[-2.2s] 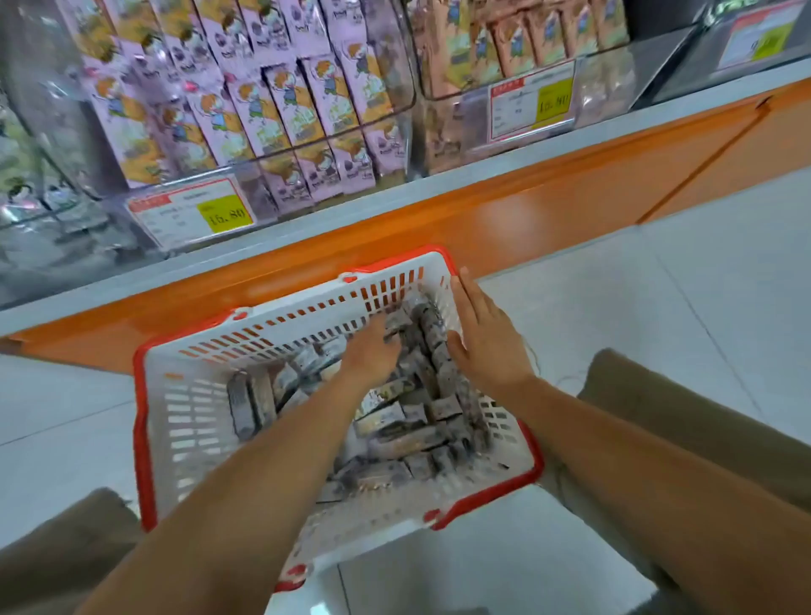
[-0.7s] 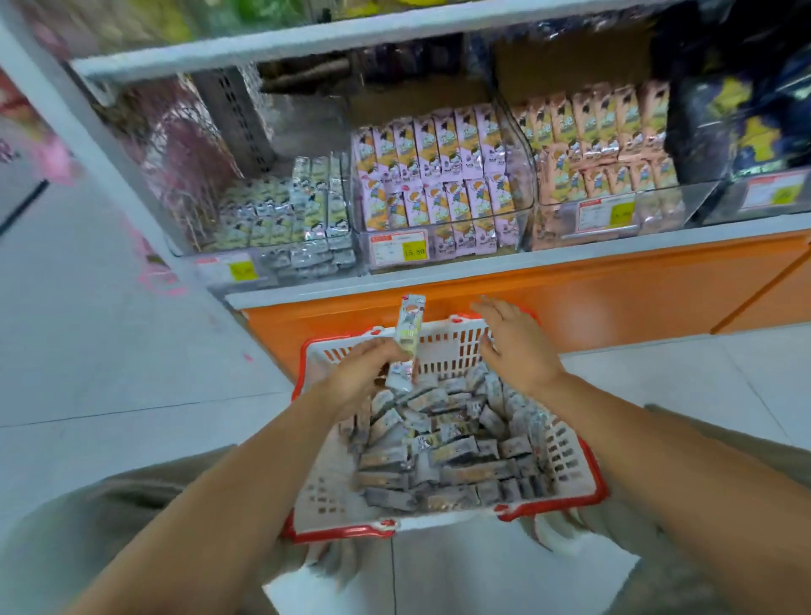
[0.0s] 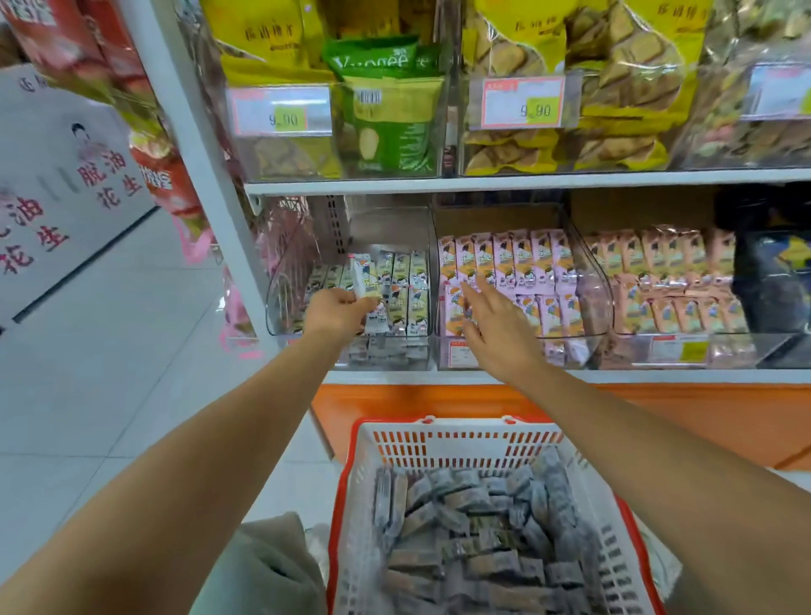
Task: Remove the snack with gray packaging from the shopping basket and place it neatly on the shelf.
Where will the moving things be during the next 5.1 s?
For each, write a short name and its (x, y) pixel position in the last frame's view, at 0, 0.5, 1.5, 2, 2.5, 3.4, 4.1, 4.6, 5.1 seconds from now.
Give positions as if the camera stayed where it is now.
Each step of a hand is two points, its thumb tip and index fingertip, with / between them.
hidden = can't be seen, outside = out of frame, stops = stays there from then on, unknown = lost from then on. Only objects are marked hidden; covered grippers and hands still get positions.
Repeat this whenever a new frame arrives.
gray wrapped snack bar: (367, 290) (380, 305) stops
gray wrapped snack bar: hidden hidden hidden hidden hidden (473, 465) (361, 288) (359, 270) (365, 273)
left hand: (376, 296)/(366, 301) (378, 308)/(370, 313) (465, 412)/(475, 412) (514, 511)/(512, 502) (525, 506)/(526, 517) (456, 478)/(463, 460) (363, 304)/(352, 297) (346, 275)/(340, 276) (353, 289)/(353, 278)
right hand: (464, 316)/(464, 282) (458, 308)/(459, 286) (568, 420)/(558, 392) (585, 487)/(584, 447) (582, 486)/(582, 456) (541, 452)/(533, 414) (462, 301)/(453, 275) (444, 293)/(447, 268) (444, 293)/(446, 266)

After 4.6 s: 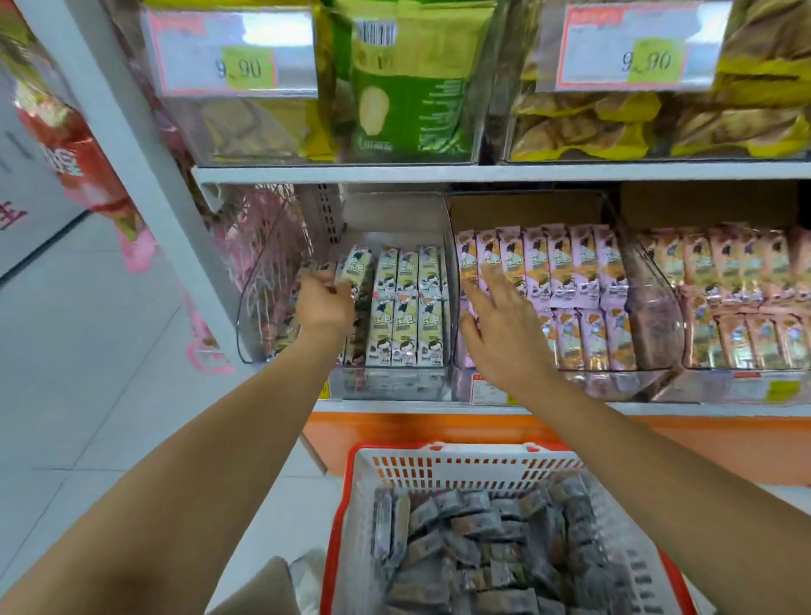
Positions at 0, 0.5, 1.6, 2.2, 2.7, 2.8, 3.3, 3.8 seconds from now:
gray wrapped snack bar: hidden hidden hidden hidden hidden hidden (505, 506) (449, 429)
left hand: (340, 280)/(333, 280) (349, 297)/(348, 282) (486, 447)/(499, 426) (537, 575)/(532, 568) (539, 581)/(551, 575) (543, 575)/(567, 568) (502, 508)/(508, 512) (455, 467)/(461, 486)
right hand: (464, 308)/(467, 275) (464, 310)/(466, 273) (589, 432)/(562, 406) (617, 533)/(629, 485) (608, 529)/(629, 485) (607, 529)/(628, 485) (609, 532)/(630, 481) (562, 462)/(546, 414)

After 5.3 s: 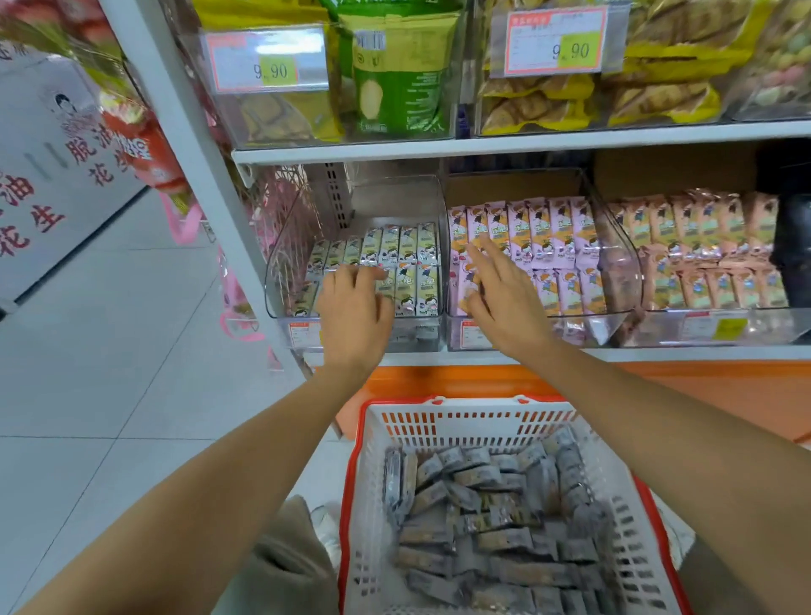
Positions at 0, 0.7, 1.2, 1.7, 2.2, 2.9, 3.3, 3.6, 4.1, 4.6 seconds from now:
gray wrapped snack bar: hidden hidden hidden hidden hidden (480, 489) (469, 444) (457, 394) (351, 262) (351, 249)
left hand: (375, 289)/(378, 275) (495, 490)/(487, 483) (503, 494)/(495, 457) (489, 511)/(489, 492) (483, 519)/(464, 492) (478, 500)/(468, 480) (464, 460)/(462, 432) (440, 404)/(451, 393) (350, 270)/(335, 262) (350, 262)/(345, 255)
right hand: (470, 287)/(468, 247) (589, 456)/(589, 417) (590, 465)/(593, 424) (586, 462)/(594, 423) (585, 464)/(592, 426) (580, 467)/(587, 429) (566, 447)/(560, 406) (524, 368)/(510, 366) (465, 280)/(459, 248) (457, 282)/(456, 252)

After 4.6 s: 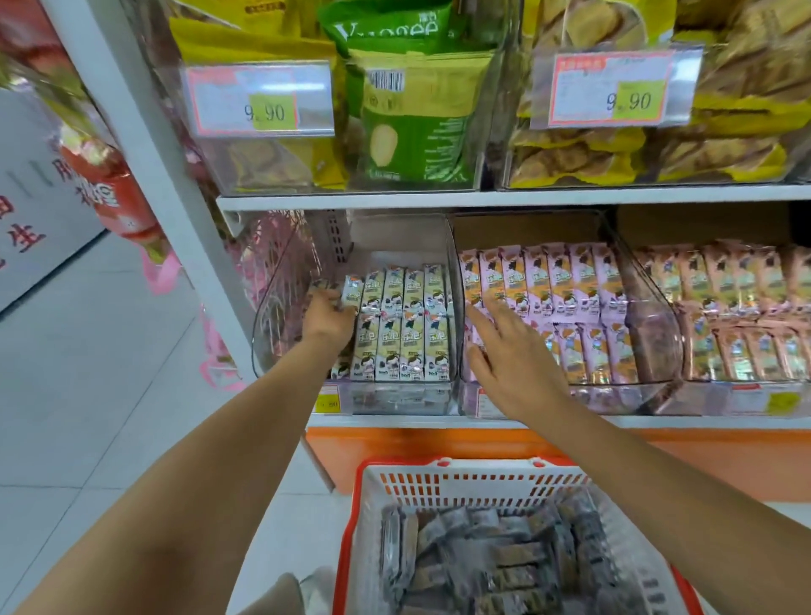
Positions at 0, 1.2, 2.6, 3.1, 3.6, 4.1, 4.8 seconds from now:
gray wrapped snack bar: hidden hidden hidden (515, 541) (380, 398) (337, 340) (341, 345)
left hand: (350, 309)/(344, 300) (401, 365)/(415, 341) (533, 605)/(518, 600) (502, 549)/(501, 546) (386, 407)/(375, 402) (334, 329)/(321, 323) (342, 352)/(339, 321)
right hand: (471, 340)/(469, 304) (500, 358)/(489, 315) (620, 559)/(623, 510) (617, 542)/(618, 491) (519, 413)/(499, 387) (483, 350)/(478, 306) (488, 360)/(479, 321)

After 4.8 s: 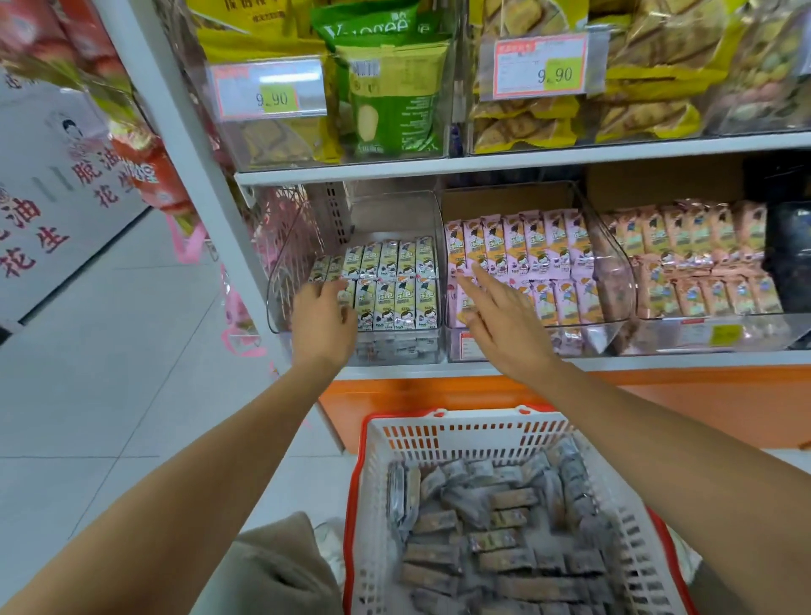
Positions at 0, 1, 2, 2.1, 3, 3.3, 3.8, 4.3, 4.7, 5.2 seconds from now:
gray wrapped snack bar: hidden hidden (480, 493) (479, 477) (341, 288) (330, 260) stops
left hand: (343, 306)/(341, 282) (505, 492)/(492, 459) (476, 487)/(451, 485) (477, 486)/(471, 497) (351, 319)/(340, 329) (329, 275)/(317, 274) (324, 270)/(324, 260) (329, 272)/(324, 257) (394, 327)/(409, 306) (491, 500)/(491, 499)
right hand: (469, 309)/(462, 278) (604, 468)/(614, 422) (597, 469)/(612, 424) (597, 470)/(614, 423) (479, 323)/(471, 284) (469, 277)/(464, 244) (454, 270)/(452, 248) (455, 271)/(453, 250) (508, 304)/(490, 286) (607, 460)/(602, 430)

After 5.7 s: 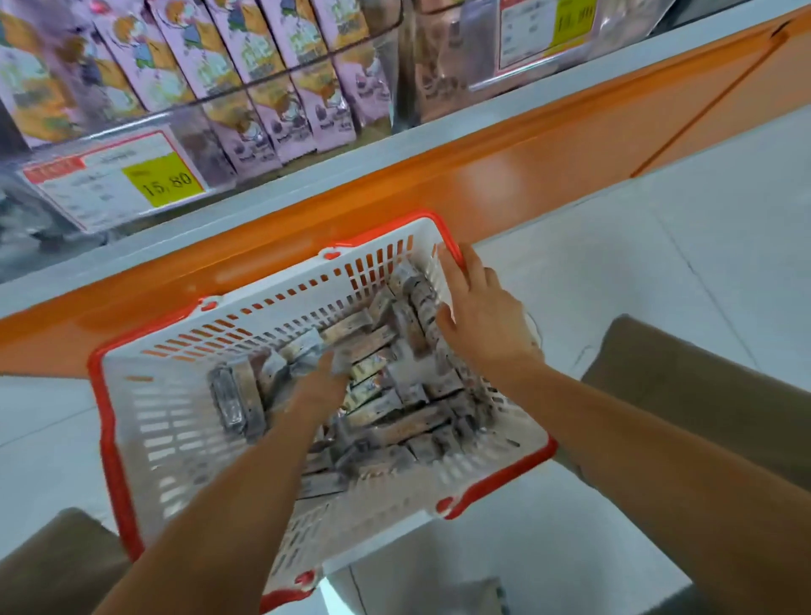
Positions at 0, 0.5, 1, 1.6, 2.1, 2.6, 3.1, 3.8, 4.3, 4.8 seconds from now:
gray wrapped snack bar: hidden hidden (268, 359) outside outside outside outside hidden hidden hidden
left hand: (349, 365)/(335, 345) (338, 373)/(332, 381) (284, 386)/(261, 342) outside outside outside (69, 335)/(97, 291) (374, 410)/(377, 383) (382, 390)/(373, 393) (354, 419)/(342, 411)
right hand: (442, 301)/(447, 245) (435, 301)/(446, 245) (425, 312)/(422, 245) (99, 194)/outside outside outside (231, 152)/(187, 92) (448, 301)/(458, 242) (440, 295)/(456, 241) (440, 298)/(456, 245)

